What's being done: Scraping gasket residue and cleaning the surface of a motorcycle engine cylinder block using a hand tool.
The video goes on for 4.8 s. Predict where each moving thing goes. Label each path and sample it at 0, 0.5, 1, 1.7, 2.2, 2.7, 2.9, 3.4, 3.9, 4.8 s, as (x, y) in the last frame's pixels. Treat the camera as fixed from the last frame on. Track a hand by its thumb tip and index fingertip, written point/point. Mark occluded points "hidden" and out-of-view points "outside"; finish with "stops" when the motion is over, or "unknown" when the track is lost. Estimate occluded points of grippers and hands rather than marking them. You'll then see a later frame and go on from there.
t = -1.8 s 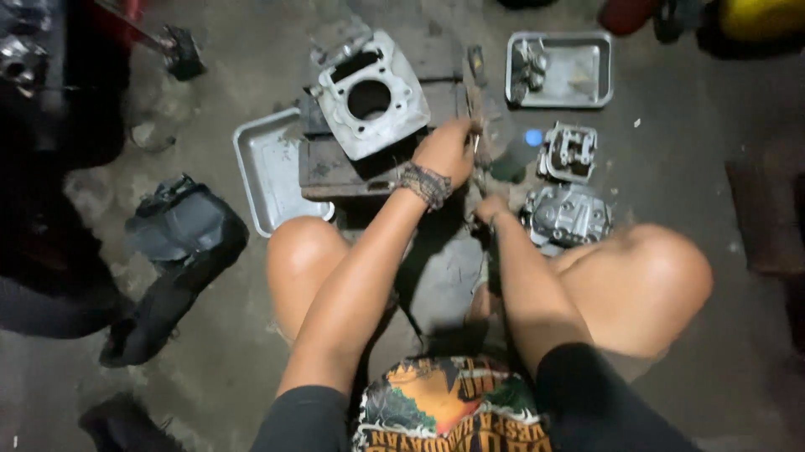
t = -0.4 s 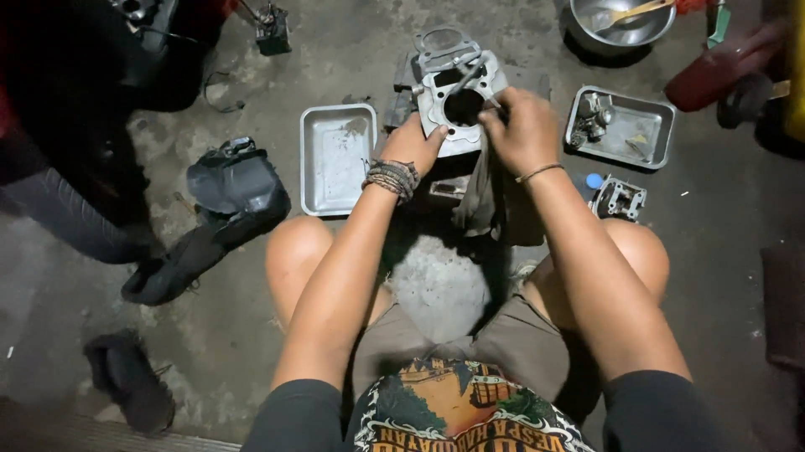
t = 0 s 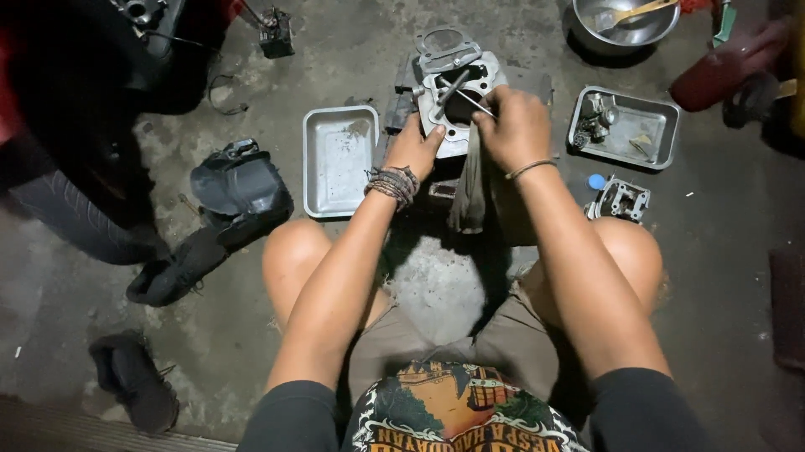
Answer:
T-handle metal tool: (463, 95) (470, 85) (473, 97) (476, 102) (482, 101) (453, 128) (433, 126) (497, 68) (514, 82) (511, 75)
beige cloth rag: (468, 188) (465, 183) (456, 186) (461, 185) (460, 186) (446, 200) (442, 191) (462, 177) (443, 184) (426, 132)
left hand: (441, 127)/(425, 121) (439, 124)/(423, 114) (438, 123)/(421, 113) (438, 124)/(421, 112) (438, 123)/(419, 112) (426, 133)/(420, 115) (431, 135)/(427, 127) (440, 149)/(431, 138) (430, 95)/(428, 89) (443, 170)/(415, 124)
right hand: (478, 119)/(486, 110) (483, 110)/(492, 100) (480, 121)/(489, 112) (492, 126)/(500, 115) (494, 125)/(503, 116) (467, 145)/(469, 131) (446, 144)/(450, 133) (504, 100)/(510, 96) (508, 104)/(523, 103) (503, 99)/(516, 100)

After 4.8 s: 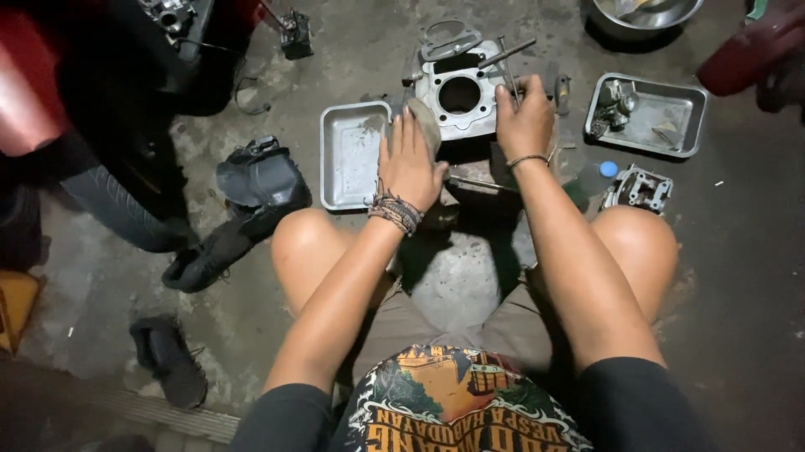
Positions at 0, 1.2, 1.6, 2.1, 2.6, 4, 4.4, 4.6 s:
grey finned engine cylinder block: (459, 93) (461, 88) (475, 90) (465, 93) (462, 92) (474, 88) stops
T-handle metal tool: (508, 65) (540, 55) (548, 53) (521, 57) (526, 71) (563, 138) stops
left hand: (442, 163)/(413, 117) (454, 107)/(415, 93) (463, 108)/(430, 92) (446, 109)/(432, 113) (477, 124)/(445, 112) (483, 124)/(455, 124) stops
right hand: (501, 90)/(513, 91) (530, 82)/(532, 79) (537, 86)/(542, 80) (517, 87)/(520, 83) (526, 100)/(527, 99) (525, 106)/(526, 126) (526, 96)/(528, 126) (527, 96)/(531, 126)

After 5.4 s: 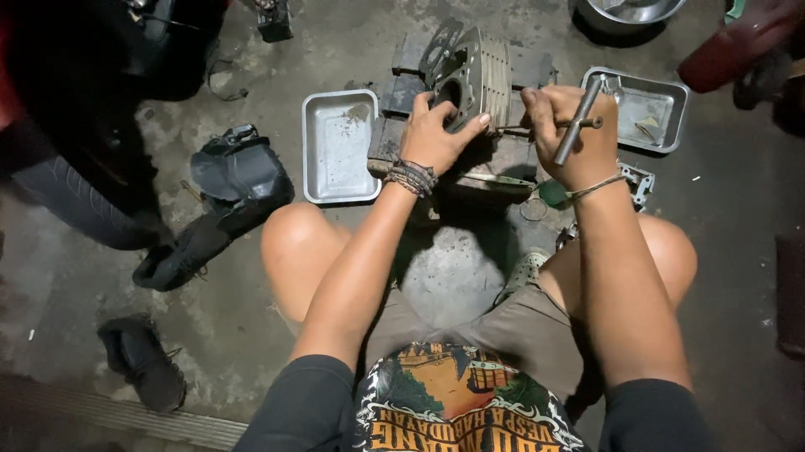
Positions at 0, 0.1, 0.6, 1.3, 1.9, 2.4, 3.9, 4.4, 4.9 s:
T-handle metal tool: (566, 123) (560, 131) (561, 126) (567, 113) (570, 125) (574, 111) (575, 115) (566, 120) (576, 109)
right hand: (531, 88)/(535, 119) (527, 89)/(535, 112) (526, 85)/(538, 114) (532, 83)/(533, 113) (542, 80)/(535, 111) (550, 70)/(542, 98) (547, 69)/(550, 104) (541, 68)/(541, 112) (545, 66)/(553, 106)

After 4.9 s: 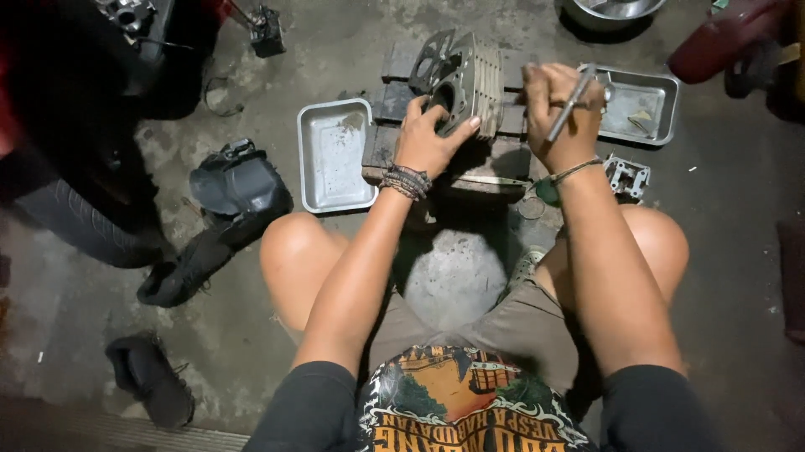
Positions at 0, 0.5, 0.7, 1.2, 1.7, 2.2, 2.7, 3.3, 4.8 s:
grey finned engine cylinder block: (469, 84) (481, 81) (483, 83) (477, 83) (479, 84) (476, 83) (465, 83) (463, 80) (659, 170)
T-handle metal tool: (563, 103) (568, 98) (550, 116) (537, 91) (544, 96) (541, 98) (525, 98) (533, 93) (540, 70)
empty rectangular metal tray: (337, 154) (337, 154) (337, 154) (337, 154) (337, 154) (337, 154) (337, 154) (337, 154) (456, 107)
left hand: (476, 123)/(446, 118) (477, 124)/(447, 128) (479, 123)/(450, 125) (476, 125)/(447, 125) (477, 124)/(448, 123) (479, 122)/(450, 124) (477, 118)/(450, 122) (478, 117)/(452, 120) (428, 149)/(413, 162)
right hand: (531, 62)/(541, 102) (531, 72)/(538, 110) (508, 118)/(511, 123) (510, 109)/(505, 102) (513, 112)/(504, 102) (509, 112)/(499, 103) (496, 120)/(489, 109) (503, 110)/(495, 102) (511, 99)/(494, 82)

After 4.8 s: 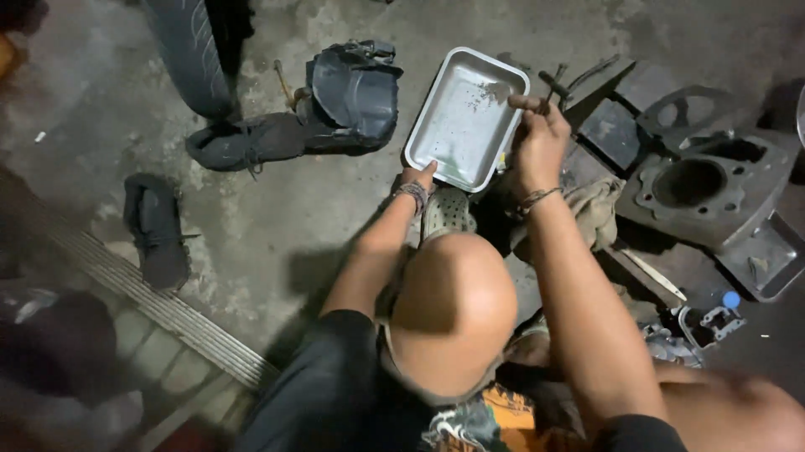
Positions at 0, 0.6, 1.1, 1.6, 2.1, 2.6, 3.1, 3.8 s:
grey finned engine cylinder block: (707, 186) (707, 186) (707, 186) (707, 186) (707, 186) (707, 186) (501, 167) (482, 142)
T-handle metal tool: (560, 90) (505, 119) (490, 164) (494, 173) (428, 147) (533, 124) (527, 146) (499, 138)
empty rectangular metal tray: (467, 119) (477, 94) (436, 49) (416, 53) (285, 178) stops
left hand: (435, 159)/(419, 170) (427, 149)/(409, 146) (427, 114)/(429, 123) (413, 111)/(411, 121) (378, 96)/(380, 95) (433, 142)/(428, 119) (500, 192)/(476, 154) (479, 174)/(459, 145)
right hand: (530, 117)/(515, 100) (490, 137)/(477, 126) (478, 176)/(466, 166) (477, 187)/(464, 176) (427, 176)/(415, 160) (521, 144)/(523, 133) (515, 164)/(523, 158) (488, 150)/(500, 125)

